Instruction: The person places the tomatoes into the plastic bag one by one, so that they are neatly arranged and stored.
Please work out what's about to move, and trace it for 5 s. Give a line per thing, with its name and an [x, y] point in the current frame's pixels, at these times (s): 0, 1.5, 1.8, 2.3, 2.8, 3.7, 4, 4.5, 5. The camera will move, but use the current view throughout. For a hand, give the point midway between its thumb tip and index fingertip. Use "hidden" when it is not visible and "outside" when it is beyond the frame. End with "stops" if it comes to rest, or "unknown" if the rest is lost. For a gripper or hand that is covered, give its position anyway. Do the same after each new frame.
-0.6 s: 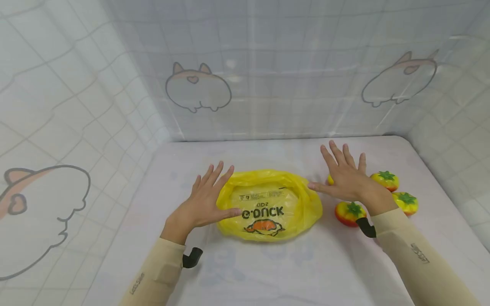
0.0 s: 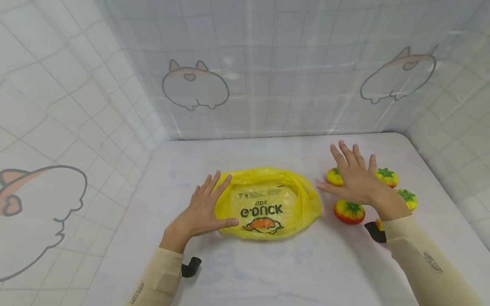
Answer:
yellow-red tomato: [407, 200] [407, 200] [407, 200] [407, 200] [407, 200] [403, 197] [404, 197] [407, 195] [407, 188]
right hand: [320, 165] [395, 186] [406, 195] [405, 201] [402, 205] [402, 196] [404, 196] [407, 193] [406, 187]

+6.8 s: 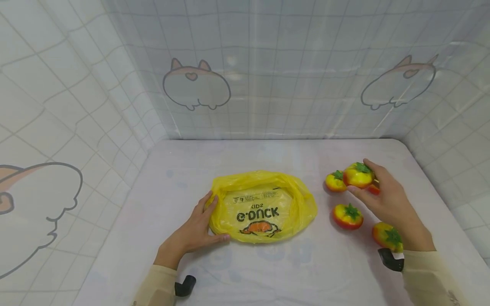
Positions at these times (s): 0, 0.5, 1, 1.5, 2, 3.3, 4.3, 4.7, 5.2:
yellow-red tomato: [358, 176] [340, 177] [322, 177] [302, 178] [275, 181] [244, 189] [237, 196] stops
right hand: [352, 175] [334, 176] [314, 176] [294, 178] [267, 181] [235, 189] [228, 197] [229, 195] [233, 189]

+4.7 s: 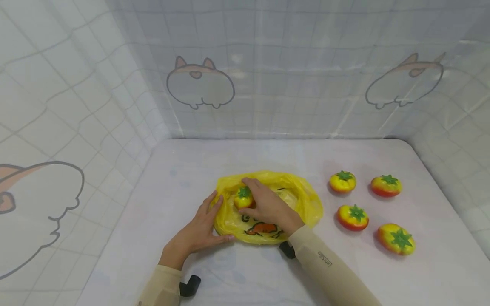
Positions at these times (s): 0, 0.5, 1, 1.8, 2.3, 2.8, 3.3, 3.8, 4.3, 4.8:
right hand: [233, 197] [237, 190] [245, 186] [271, 183] [282, 183] [299, 180] [333, 176] [349, 179] [373, 190] [383, 208]

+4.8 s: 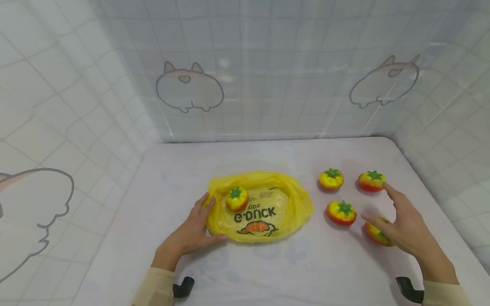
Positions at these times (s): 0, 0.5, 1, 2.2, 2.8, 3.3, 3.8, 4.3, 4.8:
yellow-red tomato: [380, 232] [380, 232] [381, 230] [376, 216] [346, 194] [327, 187] [304, 189] [283, 189] [267, 189]
right hand: [369, 201] [371, 218] [369, 223] [364, 211] [335, 191] [314, 184] [290, 186] [270, 187] [254, 188]

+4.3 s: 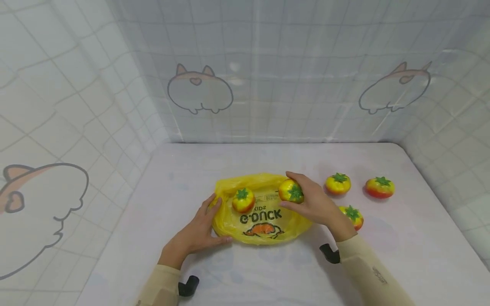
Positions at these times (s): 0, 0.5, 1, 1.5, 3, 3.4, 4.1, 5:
yellow-red tomato: [291, 192] [275, 192] [266, 197] stops
right hand: [277, 190] [261, 190] [252, 195] [251, 199] [288, 182] [306, 177] [350, 173] [374, 177]

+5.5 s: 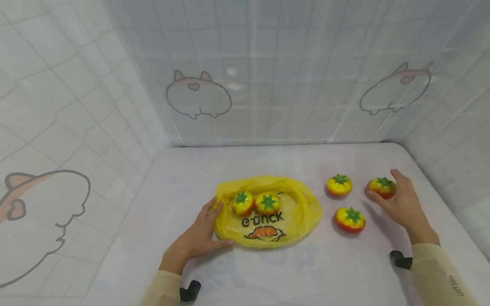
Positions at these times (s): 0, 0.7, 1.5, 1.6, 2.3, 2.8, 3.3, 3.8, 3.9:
yellow-red tomato: [381, 188] [381, 188] [381, 189] [381, 189] [382, 190] [383, 183] [376, 177] [363, 177] [362, 177]
right hand: [377, 182] [379, 183] [379, 187] [379, 188] [380, 189] [380, 182] [374, 176] [360, 175] [358, 175]

